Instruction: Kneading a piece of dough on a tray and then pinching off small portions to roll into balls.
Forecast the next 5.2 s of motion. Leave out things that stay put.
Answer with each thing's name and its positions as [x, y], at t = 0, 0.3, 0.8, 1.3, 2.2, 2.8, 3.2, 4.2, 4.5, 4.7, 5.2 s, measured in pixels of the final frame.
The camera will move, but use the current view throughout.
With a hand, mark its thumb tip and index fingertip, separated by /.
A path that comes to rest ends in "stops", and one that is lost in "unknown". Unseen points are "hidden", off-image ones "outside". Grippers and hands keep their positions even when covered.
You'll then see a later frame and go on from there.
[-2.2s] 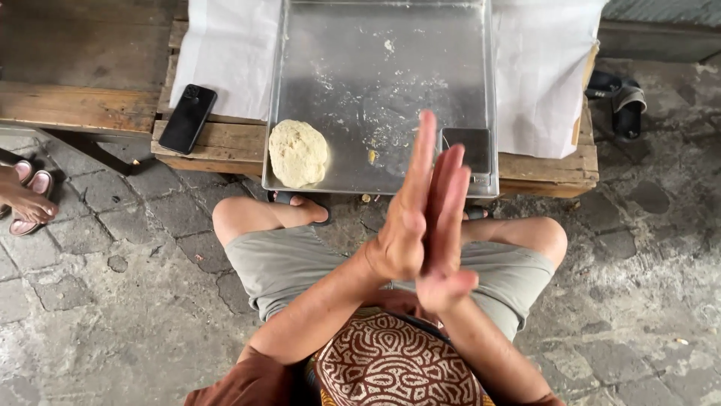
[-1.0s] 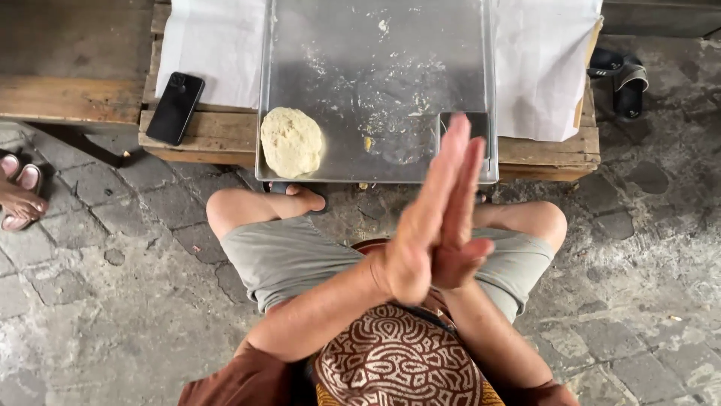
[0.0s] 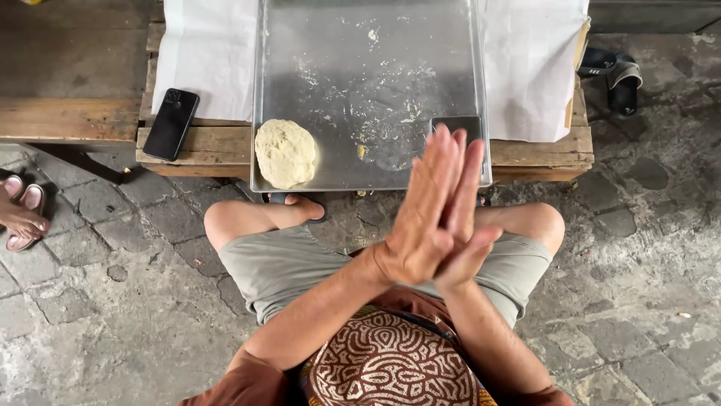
small oblong dough piece: hidden hidden hidden hidden hidden hidden [398, 168] [318, 31] [302, 13] [302, 17] outside
left hand: [443, 235]/[450, 153] [424, 210]/[427, 126] [435, 242]/[440, 160] [448, 151]/[428, 92] [407, 134]/[400, 79] [434, 158]/[414, 103] [386, 98]/[392, 59] [318, 35]/[316, 33] [302, 18]/[298, 18] [298, 21]/[298, 20] [283, 40]/[282, 25]
right hand: [494, 218]/[467, 154] [486, 222]/[454, 157] [493, 209]/[455, 147] [470, 187]/[420, 157] [453, 177]/[426, 114] [457, 173]/[420, 126] [461, 154]/[396, 133] [444, 135]/[413, 120] [469, 160]/[437, 144] [464, 164]/[432, 151] [415, 188]/[406, 180]

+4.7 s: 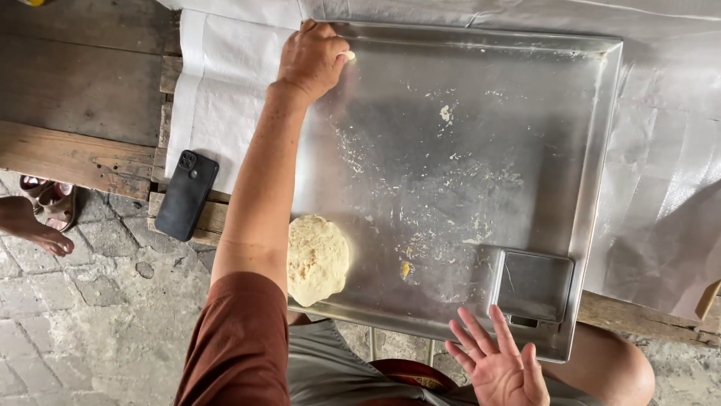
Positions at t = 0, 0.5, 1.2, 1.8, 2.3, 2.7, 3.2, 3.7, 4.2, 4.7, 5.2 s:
small dough piece: hidden hidden hidden hidden [515, 318] [521, 321] [447, 338] [492, 313] [533, 290] [549, 303] [541, 318]
left hand: [344, 56]/[343, 52] [316, 130]/[316, 111] [322, 283]/[312, 252] [321, 270]/[315, 243] [318, 269]/[315, 240] [318, 274]/[313, 244] [436, 350]/[444, 344] [466, 356]/[467, 351] [426, 334]/[430, 329] [419, 341]/[424, 337] [348, 308]/[350, 306]
right hand: [532, 345]/[491, 306] [460, 351]/[449, 323] [319, 279]/[321, 266] [350, 289]/[349, 281] [518, 326]/[515, 314] [522, 318]/[526, 320] [442, 344]/[452, 329] [467, 359]/[473, 358] [539, 295]/[533, 289] [565, 317]/[564, 298] [579, 305]/[587, 291]

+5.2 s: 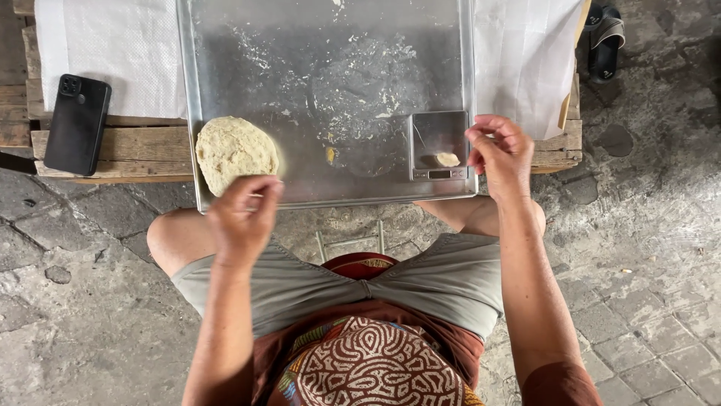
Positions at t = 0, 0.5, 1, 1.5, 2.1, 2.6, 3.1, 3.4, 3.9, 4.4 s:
small dough piece: [447, 159] [446, 160] [444, 145] [424, 148] [404, 208] [382, 278] [381, 270] [393, 263] [389, 282] [386, 284]
left hand: [276, 184]/[276, 178] [222, 166]/[223, 163] [227, 176]/[231, 173] [290, 193]/[297, 188] [372, 253]/[380, 230] [382, 293]/[377, 285] [379, 282]/[378, 278] [386, 294]/[389, 276] [383, 300]/[384, 281] [379, 299]/[383, 285]
right hand: [472, 136]/[475, 121] [448, 168]/[445, 152] [459, 155]/[457, 142] [428, 152]/[427, 149] [376, 235]/[375, 233] [389, 275]/[385, 250] [398, 266]/[381, 249] [402, 264]/[393, 252] [394, 268]/[389, 261] [383, 283]/[376, 270]

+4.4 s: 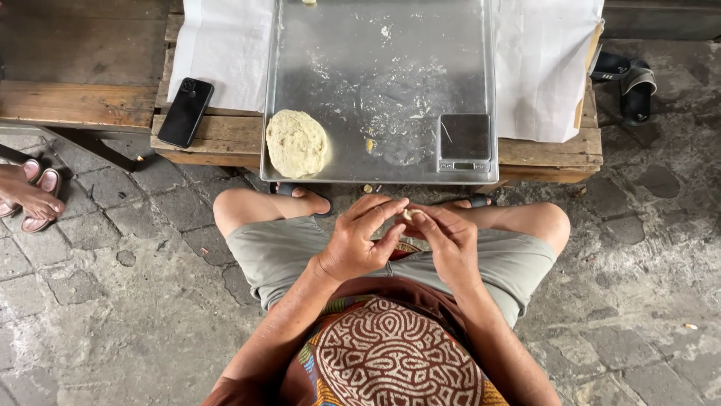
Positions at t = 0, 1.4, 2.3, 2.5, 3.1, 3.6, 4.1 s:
right hand: [407, 215]/[402, 207] [417, 220]/[413, 214] [403, 228]/[408, 211] [420, 216]/[410, 216] [413, 219]/[408, 218] [417, 217]/[410, 222] [417, 219]/[417, 214]

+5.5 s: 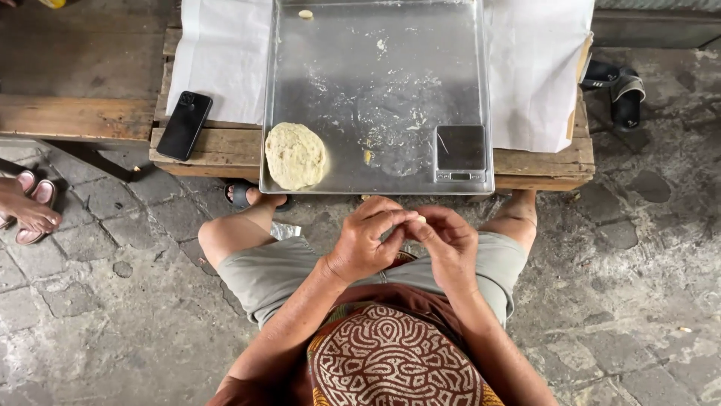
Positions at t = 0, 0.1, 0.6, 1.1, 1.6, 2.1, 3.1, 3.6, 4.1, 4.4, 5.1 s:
small dough piece: [419, 219] [410, 215] [409, 194] [401, 199] [408, 205] hidden hidden hidden hidden hidden hidden
left hand: [407, 223]/[414, 217] [412, 224]/[413, 208] [407, 197]/[411, 186] [402, 201]/[402, 185] [406, 212]/[406, 195] [427, 232]/[434, 202] [387, 243]/[411, 186] [371, 242]/[395, 176] [384, 273]/[406, 194] [395, 279]/[416, 195] [411, 296]/[429, 198]
right hand: [413, 220]/[413, 212] [423, 210]/[417, 209] [408, 193]/[410, 190] [417, 196]/[411, 199] [422, 204]/[415, 210] [475, 191]/[458, 153] [485, 264]/[453, 171] [450, 276]/[430, 182] [416, 277]/[439, 185] [432, 282]/[448, 180] [452, 274]/[453, 174]

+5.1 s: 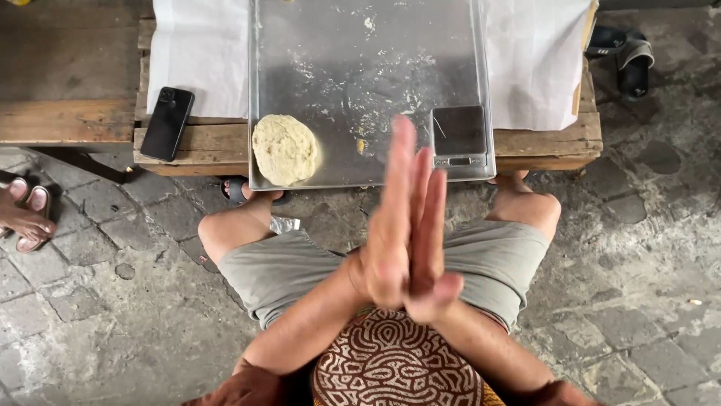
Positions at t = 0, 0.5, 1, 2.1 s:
left hand: [400, 313]/[413, 205] [432, 327]/[442, 202] [402, 252]/[408, 144] [360, 252]/[372, 148]
right hand: [444, 289]/[440, 175] [533, 290]/[507, 154] [530, 265]/[500, 137] [462, 267]/[430, 147]

